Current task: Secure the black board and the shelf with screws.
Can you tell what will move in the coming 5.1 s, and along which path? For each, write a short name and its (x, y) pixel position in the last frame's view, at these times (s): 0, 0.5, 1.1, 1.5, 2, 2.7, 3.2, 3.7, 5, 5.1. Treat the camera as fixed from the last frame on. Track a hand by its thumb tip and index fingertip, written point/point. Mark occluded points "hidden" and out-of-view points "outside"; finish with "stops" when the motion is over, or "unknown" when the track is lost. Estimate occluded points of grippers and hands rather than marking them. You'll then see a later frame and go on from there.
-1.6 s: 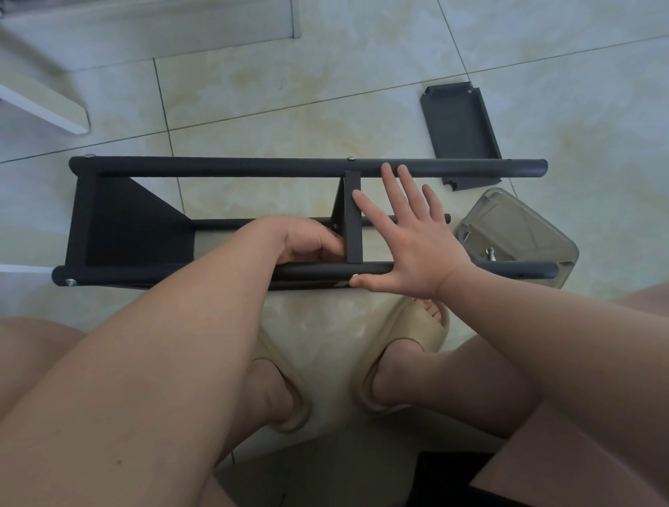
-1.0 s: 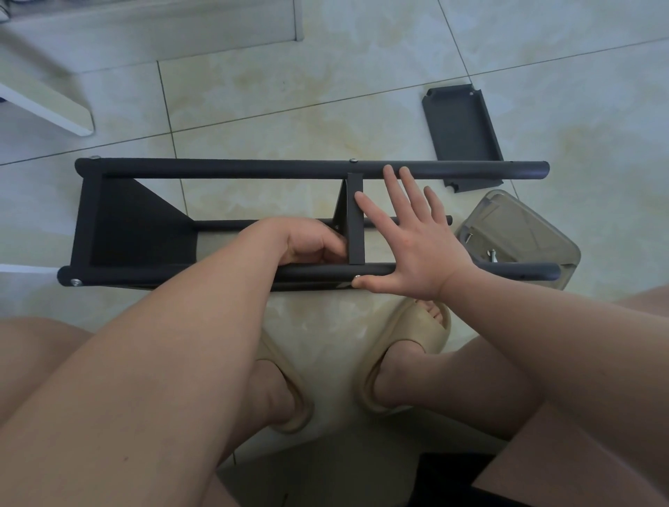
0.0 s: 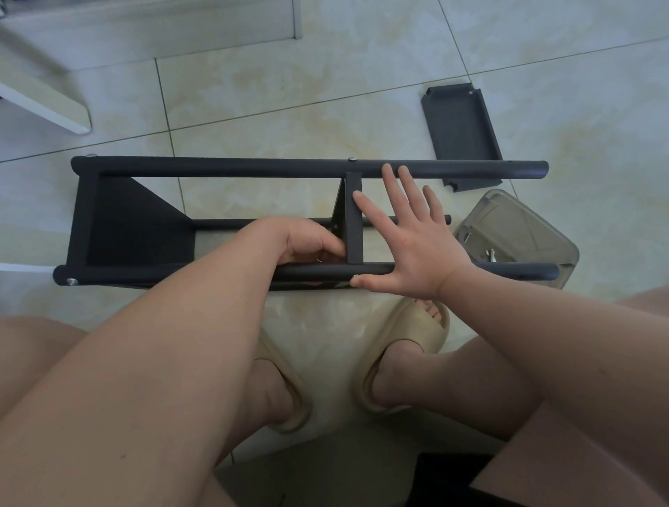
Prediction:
black metal shelf frame: (303, 218) (303, 219) (303, 218) (303, 219) (303, 218) (303, 218) (303, 218) (305, 219) (255, 147) (258, 141)
left hand: (349, 261)/(353, 271) (350, 261)/(357, 270) (348, 264)/(358, 271) (351, 263)/(358, 271) (350, 260)/(354, 270) (354, 262)/(354, 271) (348, 264)/(356, 274) (320, 245)/(313, 252) (229, 79)/(223, 65) (224, 64)/(219, 55)
right hand: (350, 275)/(358, 190) (351, 276)/(359, 191) (350, 276)/(359, 191) (350, 275)/(360, 190) (350, 275)/(359, 191) (349, 275)/(359, 191) (350, 275)/(360, 191) (346, 274)/(358, 188) (356, 68)/(330, 34) (345, 58)/(322, 26)

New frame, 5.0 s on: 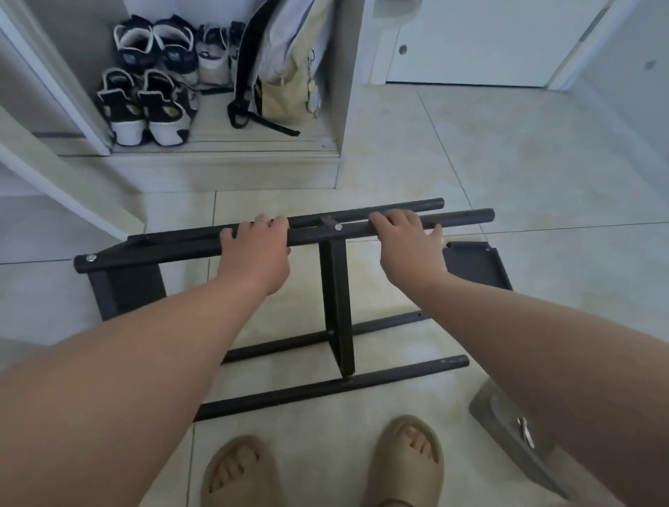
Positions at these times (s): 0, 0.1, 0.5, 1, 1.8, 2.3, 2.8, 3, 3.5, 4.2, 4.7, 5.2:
silver screw: hidden hidden hidden hidden hidden hidden (527, 381) (503, 361) (385, 352) (351, 372) stops
left hand: (283, 243)/(280, 230) (280, 227)/(277, 219) (274, 230)/(275, 225) (308, 244)/(299, 217) (488, 402)/(506, 386) (489, 409)/(490, 406) (450, 377)/(461, 362) (414, 333)/(416, 319) (326, 333)/(320, 324) (339, 367)/(335, 357) (338, 365)/(338, 357) (340, 365)/(342, 357)
right hand: (395, 245)/(375, 216) (385, 232)/(367, 206) (361, 228)/(349, 213) (367, 243)/(366, 216) (536, 412)/(524, 393) (522, 430)/(516, 417) (525, 381)/(530, 381) (503, 357)/(503, 356) (389, 355)/(397, 353) (360, 382)/(359, 377) (364, 383)/(363, 380) (355, 381)/(355, 380)

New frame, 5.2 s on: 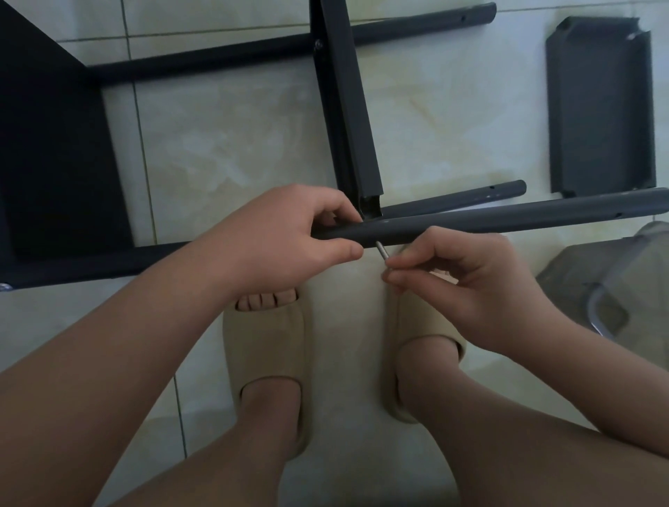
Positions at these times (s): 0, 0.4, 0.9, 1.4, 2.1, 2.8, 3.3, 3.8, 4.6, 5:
black metal shelf frame: (287, 123) (288, 125) (288, 124) (289, 125) (291, 118) (290, 113) (294, 106) (295, 103) (279, 85) (279, 85)
silver screw: (383, 252) (377, 244) (376, 241) (375, 244) (375, 229) (374, 218) (369, 207) stops
left hand: (365, 246)/(369, 231) (366, 241)/(384, 225) (364, 239)/(384, 224) (366, 239)/(374, 222) (380, 156)/(367, 191) (373, 159)/(356, 199) (376, 158)/(358, 190) (373, 159)/(350, 188) (426, 122)/(388, 74) (642, 278)/(626, 230)
right hand: (393, 275)/(393, 273) (386, 263)/(384, 260) (382, 260)/(382, 259) (379, 252)/(383, 252) (377, 224)/(391, 210) (372, 207)/(391, 194) (371, 196)/(386, 183) (365, 192)/(385, 183) (489, 264)/(480, 181) outside

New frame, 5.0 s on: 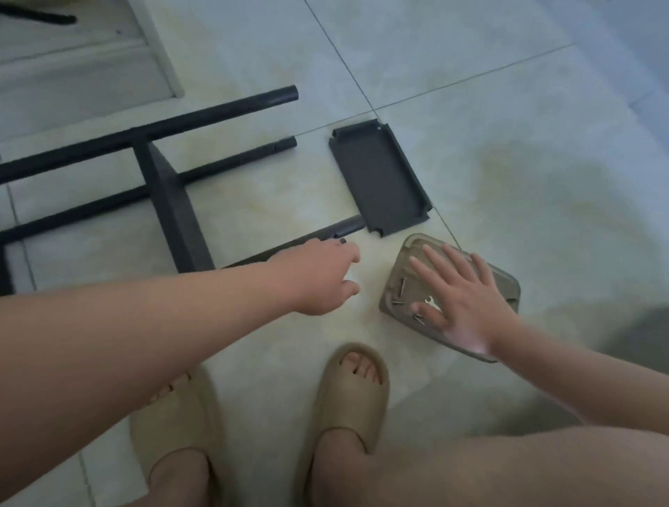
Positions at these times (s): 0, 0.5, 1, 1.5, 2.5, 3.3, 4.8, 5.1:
black metal shelf frame: (131, 220) (131, 220) (131, 220) (131, 220) (131, 220) (169, 218) (175, 226) (175, 225)
left hand: (359, 281)/(357, 253) (401, 287)/(397, 282) (394, 294)/(400, 293) (388, 283)/(387, 278) (131, 262)/(158, 243) (181, 285)/(200, 277) (196, 286)/(208, 288) (196, 287)/(201, 287)
right hand: (415, 302)/(412, 258) (428, 305)/(419, 283) (398, 284)/(397, 280) (418, 283)/(419, 279) (175, 258)/(172, 242) (185, 295)/(224, 280) (185, 299)/(168, 231) (183, 298)/(167, 231)

